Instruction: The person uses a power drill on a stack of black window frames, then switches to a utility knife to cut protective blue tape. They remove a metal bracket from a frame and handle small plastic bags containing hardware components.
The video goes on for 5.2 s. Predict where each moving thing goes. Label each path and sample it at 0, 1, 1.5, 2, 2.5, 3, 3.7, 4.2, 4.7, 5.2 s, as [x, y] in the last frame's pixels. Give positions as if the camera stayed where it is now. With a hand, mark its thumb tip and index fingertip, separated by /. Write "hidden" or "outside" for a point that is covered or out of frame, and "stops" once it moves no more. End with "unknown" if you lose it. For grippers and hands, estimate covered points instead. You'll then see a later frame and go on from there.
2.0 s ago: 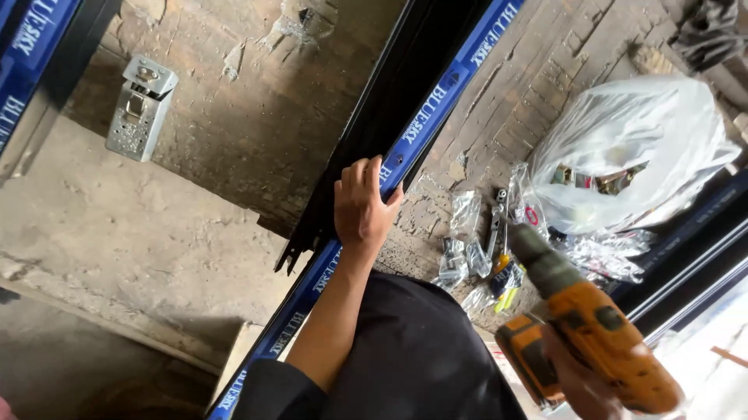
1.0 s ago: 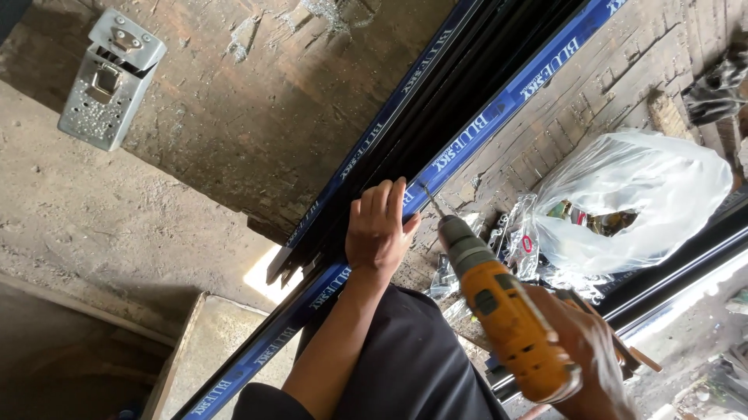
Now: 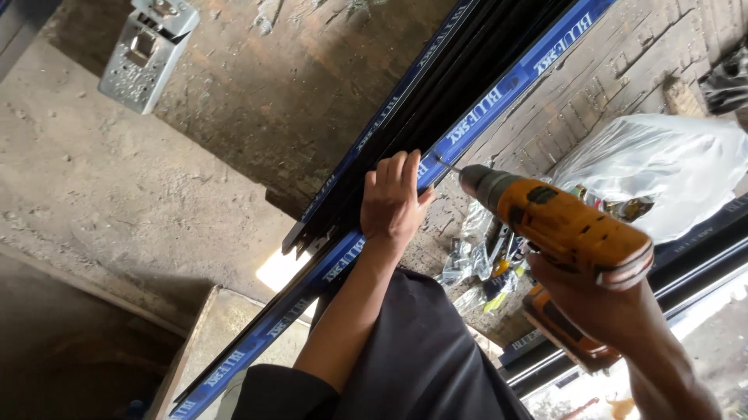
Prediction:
orange cordless drill: [561, 233] [475, 340] [462, 338] [437, 322] [643, 238] [646, 172] [601, 182] stops
black frame profile with blue tape: [470, 126] [456, 132] [450, 139] [458, 142] [468, 130] [475, 119] [468, 151] [472, 187] [459, 172] [457, 173]
yellow-green utility knife: [497, 300] [497, 300] [497, 300] [497, 300] [497, 300] [503, 293] [511, 284] [515, 313] [511, 342] [517, 326]
left hand: [432, 185]/[414, 152] [365, 246]/[346, 229] [363, 247]/[342, 235] [364, 247]/[347, 234] [370, 241]/[354, 229] [399, 244]/[385, 208] [416, 232]/[412, 201] [441, 223]/[445, 216] [432, 212]/[431, 205] [433, 212]/[437, 204]
right hand: [534, 264]/[540, 239] outside/[487, 403] [452, 355]/[451, 334] [440, 358]/[437, 342] [581, 242]/[599, 250] [589, 155]/[619, 150] [500, 299]/[514, 294] [506, 335]/[502, 327] [502, 366]/[502, 351] [513, 347]/[512, 338]

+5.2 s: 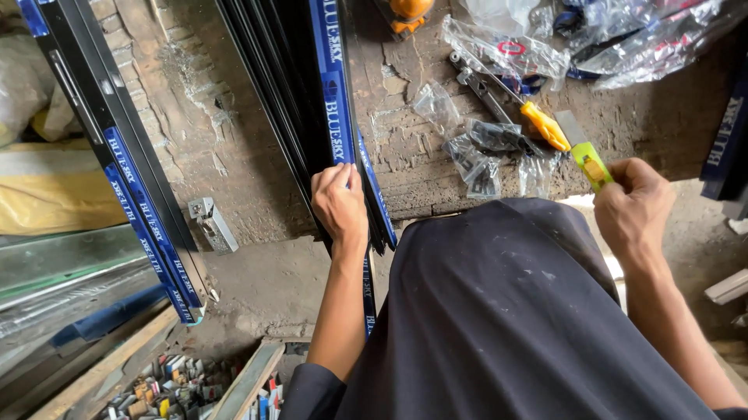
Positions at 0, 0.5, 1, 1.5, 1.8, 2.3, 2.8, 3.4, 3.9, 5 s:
black frame profile with blue tape: [337, 131] [335, 133] [333, 137] [336, 136] [331, 139] [318, 148] [318, 148] [327, 140] [332, 142] [336, 144]
yellow-green utility knife: [590, 165] [473, 181] [456, 162] [417, 164] [386, 164] [409, 168] [425, 165] [421, 161] [384, 157] [378, 156]
left hand: [354, 169]/[347, 163] [346, 170]/[349, 168] [304, 211]/[297, 211] [355, 169]/[354, 173] [345, 169]/[343, 168] [296, 236]/[277, 218] [315, 221]/[269, 193] [354, 169]/[330, 162] [345, 163]/[341, 167] [337, 168]/[340, 172]
right hand: [611, 190]/[597, 182] [507, 195]/[481, 182] [458, 186]/[461, 180] [412, 185]/[399, 162] [393, 181]/[362, 155] [409, 188]/[377, 159] [417, 187]/[393, 155] [415, 175]/[389, 147] [393, 166]/[362, 155] [391, 162]/[359, 158]

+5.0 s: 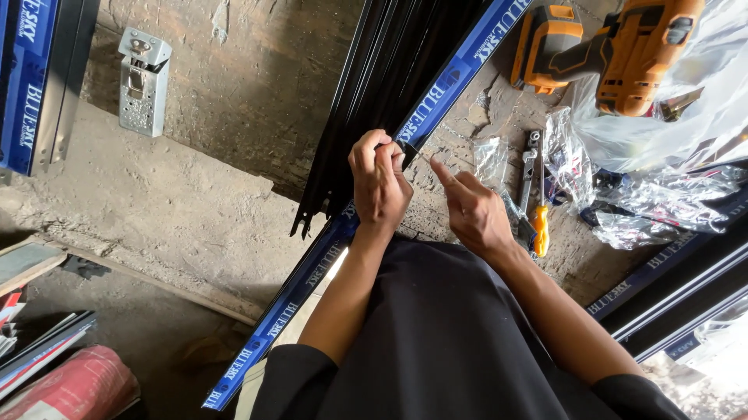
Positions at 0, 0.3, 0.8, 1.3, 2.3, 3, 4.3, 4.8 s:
black frame profile with blue tape: [415, 126] [415, 125] [420, 123] [419, 119] [424, 105] [411, 129] [414, 123] [414, 123]
yellow-green utility knife: [430, 163] [425, 157] [417, 151] [443, 101] [440, 84] [380, 281] [415, 233] [544, 269]
strip of blue and black protective tape: [394, 148] [392, 146] [387, 147] [378, 159] [298, 292] [316, 266] [304, 283] [490, 285]
left hand: [399, 150]/[398, 156] [397, 152]/[396, 157] [388, 156]/[392, 164] [372, 164]/[383, 164] [263, 323]/[269, 327] [319, 273]/[312, 272] [303, 304]/[301, 302] [516, 299]/[513, 290]
right hand: [455, 185]/[432, 160] [450, 180]/[425, 154] [444, 177]/[419, 151] [414, 128]/[460, 77] [411, 121]/[449, 79] [395, 293]/[378, 272] [407, 255]/[408, 228] [496, 280]/[497, 274]

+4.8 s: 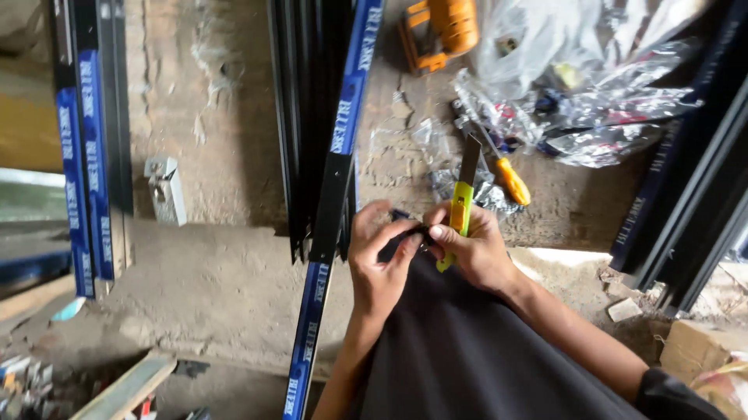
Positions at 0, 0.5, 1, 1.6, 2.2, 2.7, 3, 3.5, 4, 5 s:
black frame profile with blue tape: [341, 140] [341, 140] [344, 137] [347, 155] [341, 149] [347, 134] stops
yellow-green utility knife: [462, 204] [468, 195] [576, 153] [488, 191] [454, 203] [463, 203] [472, 195] [472, 185] [478, 184] [413, 176]
strip of blue and black protective tape: [409, 231] [421, 220] [540, 153] hidden hidden hidden hidden hidden hidden [567, 167]
left hand: [420, 230]/[414, 224] [430, 223]/[418, 201] [368, 228]/[327, 193] [322, 224]/[330, 211] [304, 222]/[302, 223] [343, 161]/[342, 156] [348, 159]/[345, 157] [347, 157]/[345, 159] [341, 156]/[343, 164] [337, 156]/[339, 164]
right hand: [423, 228]/[426, 224] [435, 218]/[434, 209] [545, 171]/[544, 156] [481, 201]/[472, 194] [455, 214]/[446, 213] [463, 209]/[452, 205] [472, 203]/[462, 201] [470, 192]/[461, 190] [481, 192]/[471, 184] [407, 192]/[397, 165]

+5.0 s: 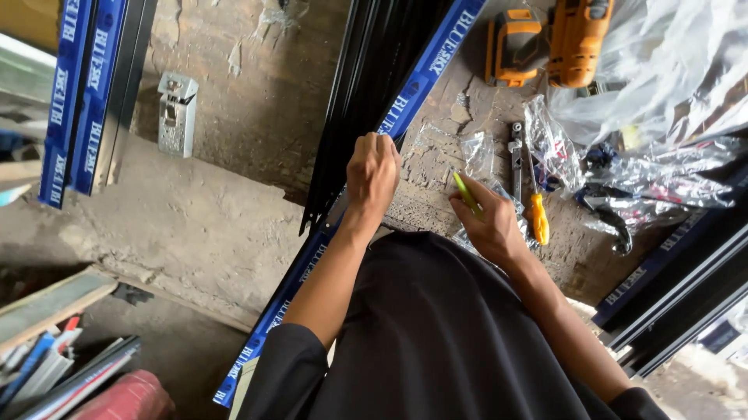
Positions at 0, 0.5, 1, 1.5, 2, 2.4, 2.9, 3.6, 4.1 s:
black frame profile with blue tape: [395, 119] [406, 120] [407, 120] [409, 120] [407, 121] [406, 121] [412, 108] [411, 111] [412, 99]
yellow-green utility knife: [465, 191] [416, 160] [416, 161] [412, 158] [408, 153] [400, 149] [400, 91] [410, 88] [401, 99]
strip of blue and black protective tape: hidden [383, 144] [377, 145] [375, 144] [374, 146] [362, 152] [354, 166] [355, 162] [340, 151]
left hand: [390, 143]/[389, 152] [392, 151]/[388, 151] [389, 149]/[385, 152] [386, 148]/[382, 152] [379, 149]/[377, 154] [371, 154]/[373, 161] [342, 164]/[351, 169] [344, 159]/[355, 161] [331, 146]/[338, 151]
right hand: [453, 205]/[452, 175] [423, 176]/[412, 146] [426, 179]/[412, 153] [425, 176]/[410, 151] [421, 171]/[404, 146] [416, 169]/[399, 144] [386, 126]/[405, 79] [384, 126]/[414, 77] [393, 126]/[395, 83]

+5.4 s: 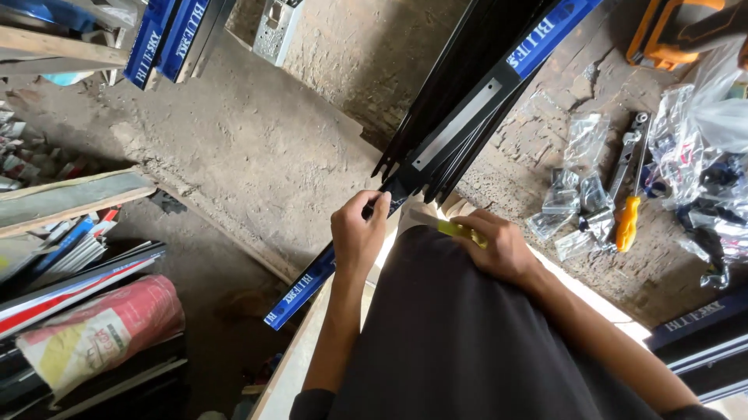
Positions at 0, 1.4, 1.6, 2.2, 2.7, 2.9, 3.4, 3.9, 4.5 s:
yellow-green utility knife: [453, 230] [495, 172] [493, 191] [658, 260] [611, 236] [604, 238] [612, 233] [594, 240] outside
strip of blue and black protective tape: [380, 201] [390, 237] [453, 206] [593, 243] [588, 215] [572, 241] [563, 219] [566, 250] hidden
left hand: [385, 195]/[385, 197] [411, 229]/[408, 234] [470, 212]/[465, 183] [576, 227]/[572, 195] [595, 246]/[591, 218] [580, 247]/[591, 236] [566, 229]/[569, 208] [573, 253]/[572, 245] [389, 193]/[378, 169]
right hand: [451, 239]/[451, 221] [462, 201]/[466, 170] [470, 204]/[464, 196] [604, 261]/[619, 245] [565, 237]/[573, 238] [562, 240]/[569, 237] [564, 235]/[587, 202] [556, 243]/[555, 248] outside/[744, 234]

